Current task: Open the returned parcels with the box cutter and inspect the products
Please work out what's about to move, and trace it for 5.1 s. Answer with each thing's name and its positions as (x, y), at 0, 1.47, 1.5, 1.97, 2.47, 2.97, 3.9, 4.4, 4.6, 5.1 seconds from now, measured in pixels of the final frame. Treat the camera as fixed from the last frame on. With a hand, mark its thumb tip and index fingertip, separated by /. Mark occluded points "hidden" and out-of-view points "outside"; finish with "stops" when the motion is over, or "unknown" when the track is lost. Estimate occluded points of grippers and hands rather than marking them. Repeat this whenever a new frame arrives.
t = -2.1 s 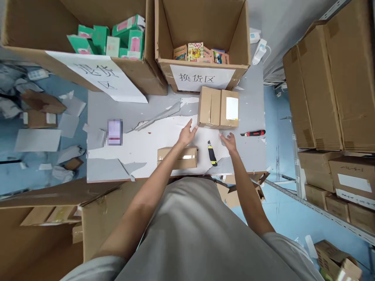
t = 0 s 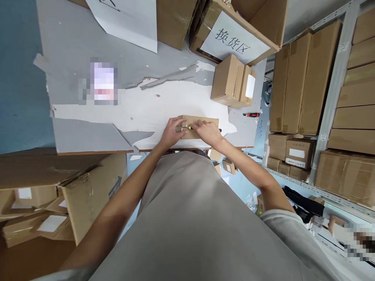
small taped cardboard parcel: (198, 127) (191, 128) (190, 128) (181, 125) (194, 124) (196, 121) stops
black and yellow box cutter: (193, 127) (223, 131) (222, 132) (212, 130) (218, 122) (215, 121) (190, 136) (206, 135) (222, 123) (216, 128)
left hand: (187, 131)/(186, 120) (182, 128)/(173, 119) (181, 128)/(172, 119) (162, 126)/(154, 118) (178, 123)/(176, 116) (189, 114)/(185, 112) (186, 116)/(186, 114) (185, 115)/(183, 113) (187, 113)/(182, 111) (199, 117)/(191, 108)
right hand: (198, 128)/(193, 126) (222, 132)/(217, 131) (221, 132)/(217, 132) (207, 128)/(207, 134) (211, 121)/(213, 128) (211, 125)/(210, 118) (194, 141)/(191, 132) (206, 137)/(204, 130) (220, 124)/(218, 122) (217, 131)/(213, 127)

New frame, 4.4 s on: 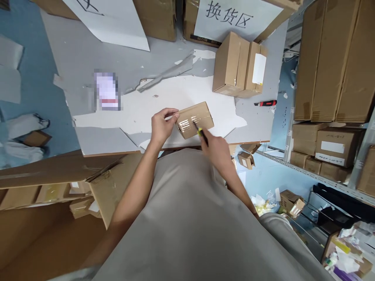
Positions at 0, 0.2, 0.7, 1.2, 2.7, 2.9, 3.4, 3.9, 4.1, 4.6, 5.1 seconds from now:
small taped cardboard parcel: (195, 120) (195, 119) (197, 118) (196, 118) (197, 119) (192, 120) (175, 125) (194, 125) stops
black and yellow box cutter: (202, 134) (220, 119) (215, 125) (212, 121) (216, 126) (222, 121) (202, 123) (220, 122) (223, 118) (191, 128) (188, 128)
left hand: (178, 114)/(178, 112) (179, 112)/(176, 109) (193, 115)/(185, 106) (193, 116)/(186, 107) (192, 116)/(185, 108) (187, 118)/(176, 107) (152, 128)/(145, 125) (175, 121)/(175, 119) (174, 124)/(171, 119) (181, 130)/(179, 122) (182, 130)/(180, 122)
right hand: (201, 137)/(201, 128) (218, 121)/(217, 117) (216, 129)/(213, 124) (210, 130)/(209, 116) (219, 134)/(218, 128) (223, 125)/(221, 120) (200, 118)/(197, 120) (219, 121)/(216, 124) (222, 120)/(220, 114) (193, 130)/(189, 126) (192, 129)/(188, 126)

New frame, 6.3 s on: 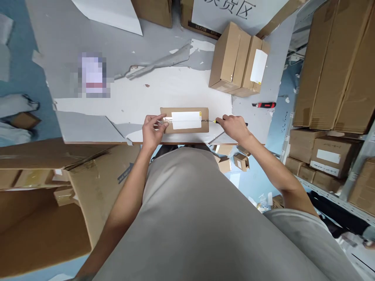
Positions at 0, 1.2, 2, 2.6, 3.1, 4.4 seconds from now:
black and yellow box cutter: (219, 121) (214, 117) (177, 132) (171, 135) (206, 131) (209, 126)
left hand: (168, 123)/(165, 115) (177, 121)/(174, 114) (170, 110)/(171, 105) (171, 111)/(173, 106) (168, 110)/(167, 104) (180, 115)/(167, 109)
right hand: (224, 123)/(219, 122) (204, 117)/(209, 125) (178, 137)/(179, 126) (175, 141)/(176, 137) (204, 134)/(206, 125) (209, 136)/(207, 125)

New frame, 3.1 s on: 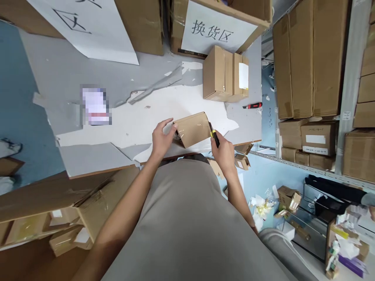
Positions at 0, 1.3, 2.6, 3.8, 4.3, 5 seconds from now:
small taped cardboard parcel: (192, 130) (190, 132) (193, 122) (194, 133) (193, 128) (193, 130)
black and yellow box cutter: (214, 136) (217, 131) (234, 131) stops
left hand: (176, 124)/(173, 119) (187, 127)/(174, 123) (153, 122)/(163, 123) unknown
right hand: (213, 139)/(212, 131) (217, 140)/(212, 131) (202, 117)/(206, 105) (212, 128)/(208, 123) (211, 109)/(210, 118) (210, 136)/(210, 133)

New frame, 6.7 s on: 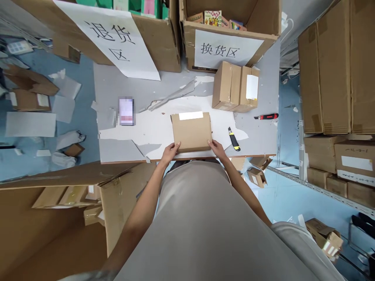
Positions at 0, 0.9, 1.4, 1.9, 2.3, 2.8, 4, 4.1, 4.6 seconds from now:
small taped cardboard parcel: (192, 132) (195, 133) (196, 128) (196, 102) (240, 112) (235, 117) (238, 118) stops
left hand: (182, 141)/(181, 145) (177, 131)/(175, 147) (169, 130)/(169, 149) unknown
right hand: (208, 140)/(205, 140) (214, 130)/(212, 139) (225, 135)/(221, 143) (222, 125)/(222, 115) (245, 131)/(249, 127) (242, 132)/(246, 127) (202, 132)/(204, 127) (202, 133)/(203, 128) (193, 117)/(195, 108)

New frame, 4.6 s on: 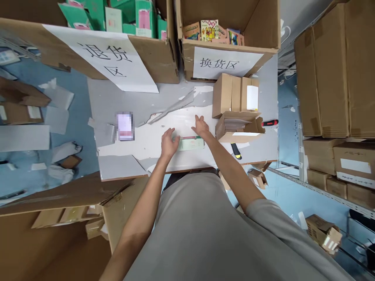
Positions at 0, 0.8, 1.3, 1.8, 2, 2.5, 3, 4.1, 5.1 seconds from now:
green and pink product box: (190, 144) (190, 144) (190, 144) (188, 143) (187, 143) (183, 142) (189, 140) (214, 157) (218, 160)
small white wrapping scrap: hidden (241, 121) (166, 143) hidden hidden hidden hidden hidden hidden
left hand: (179, 137)/(175, 129) (240, 124)/(241, 117) (171, 146)/(165, 137) (179, 149)/(174, 136) (181, 150)/(174, 135) (181, 156)/(179, 143) (174, 145)/(177, 145) (198, 157)/(205, 155) (189, 160)/(208, 158)
right hand: (194, 127)/(195, 118) (245, 122)/(241, 118) (209, 146)/(207, 138) unknown

